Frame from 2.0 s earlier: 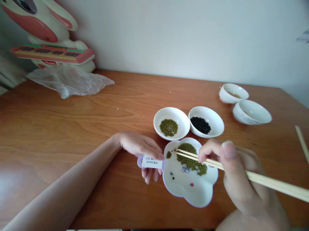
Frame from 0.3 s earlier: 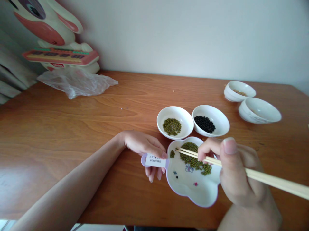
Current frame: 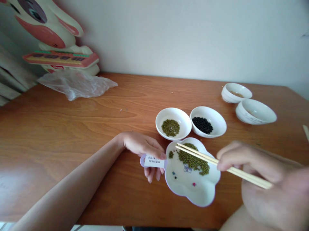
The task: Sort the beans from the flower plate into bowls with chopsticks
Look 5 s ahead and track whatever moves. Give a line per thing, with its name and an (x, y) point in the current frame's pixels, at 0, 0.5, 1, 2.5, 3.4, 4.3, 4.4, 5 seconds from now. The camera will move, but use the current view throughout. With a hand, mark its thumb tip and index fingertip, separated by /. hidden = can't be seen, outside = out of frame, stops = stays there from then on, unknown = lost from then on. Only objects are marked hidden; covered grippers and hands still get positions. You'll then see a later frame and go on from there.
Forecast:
pair of wooden chopsticks: (241, 174) (251, 173) (250, 172) (235, 169) (251, 172) hidden hidden (257, 169)
right hand: (260, 169)/(213, 173) outside/(231, 168) (225, 143)/(207, 165) (238, 166)/(213, 170) (225, 143)/(209, 167) unknown

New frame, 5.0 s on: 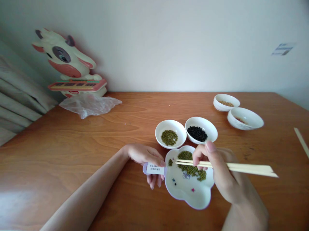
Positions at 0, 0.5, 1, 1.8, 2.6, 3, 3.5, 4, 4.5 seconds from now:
pair of wooden chopsticks: (230, 167) (222, 166) (222, 167) (219, 169) (235, 168) (248, 175) (228, 173) stops
right hand: (207, 147)/(200, 171) (198, 149)/(196, 169) (197, 148)/(195, 169) (191, 150)/(192, 169) (262, 151)/(212, 163) (227, 148)/(207, 171) (202, 151)/(199, 172) stops

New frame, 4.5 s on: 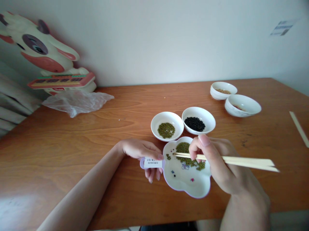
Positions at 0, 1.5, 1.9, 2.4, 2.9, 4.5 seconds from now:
pair of wooden chopsticks: (227, 160) (227, 162) (225, 161) (223, 162) (240, 166) (224, 159)
right hand: (199, 140)/(199, 163) (199, 140)/(197, 162) (196, 140)/(196, 162) (194, 142)/(194, 162) (214, 141)/(203, 163) (201, 138)/(197, 161)

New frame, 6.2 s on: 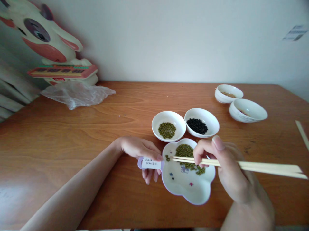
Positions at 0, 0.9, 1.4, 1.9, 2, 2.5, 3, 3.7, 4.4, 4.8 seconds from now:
pair of wooden chopsticks: (242, 166) (235, 164) (238, 167) (235, 165) (236, 165) (243, 169) (239, 168) (234, 166) (235, 157) (242, 169)
right hand: (213, 141)/(202, 170) (208, 142)/(199, 168) (210, 143)/(199, 169) (207, 141)/(198, 167) (209, 141)/(200, 167) (216, 143)/(204, 168) (208, 144)/(202, 166) (205, 142)/(197, 162) (258, 139)/(210, 152) (252, 144)/(215, 170)

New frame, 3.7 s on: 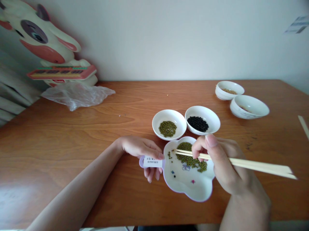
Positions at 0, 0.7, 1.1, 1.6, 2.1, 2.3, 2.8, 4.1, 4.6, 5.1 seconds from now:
pair of wooden chopsticks: (236, 162) (236, 154) (244, 166) (243, 165) (239, 165) (239, 165) (235, 164) stops
right hand: (206, 140)/(198, 160) (259, 136)/(210, 149) (253, 140)/(216, 167) (212, 141)/(203, 168) (209, 141)/(202, 168) (206, 143)/(200, 167) (204, 143)/(199, 166) (201, 141)/(195, 161) (206, 140)/(197, 163) (206, 140)/(197, 162)

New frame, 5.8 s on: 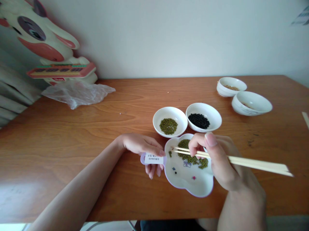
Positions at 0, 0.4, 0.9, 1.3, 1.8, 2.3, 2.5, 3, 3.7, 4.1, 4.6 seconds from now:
pair of wooden chopsticks: (234, 160) (239, 161) (237, 159) (241, 148) (244, 164) (237, 162) (244, 165) (235, 162) (251, 149) (247, 159) (241, 162)
right hand: (206, 138)/(198, 159) (208, 138)/(201, 161) (207, 136)/(198, 159) (298, 162)/(227, 164) (276, 140)/(227, 166) (208, 143)/(201, 167) (217, 142)/(205, 167) (205, 141)/(199, 165) outside/(237, 147) (264, 132)/(220, 160) (211, 139)/(203, 163)

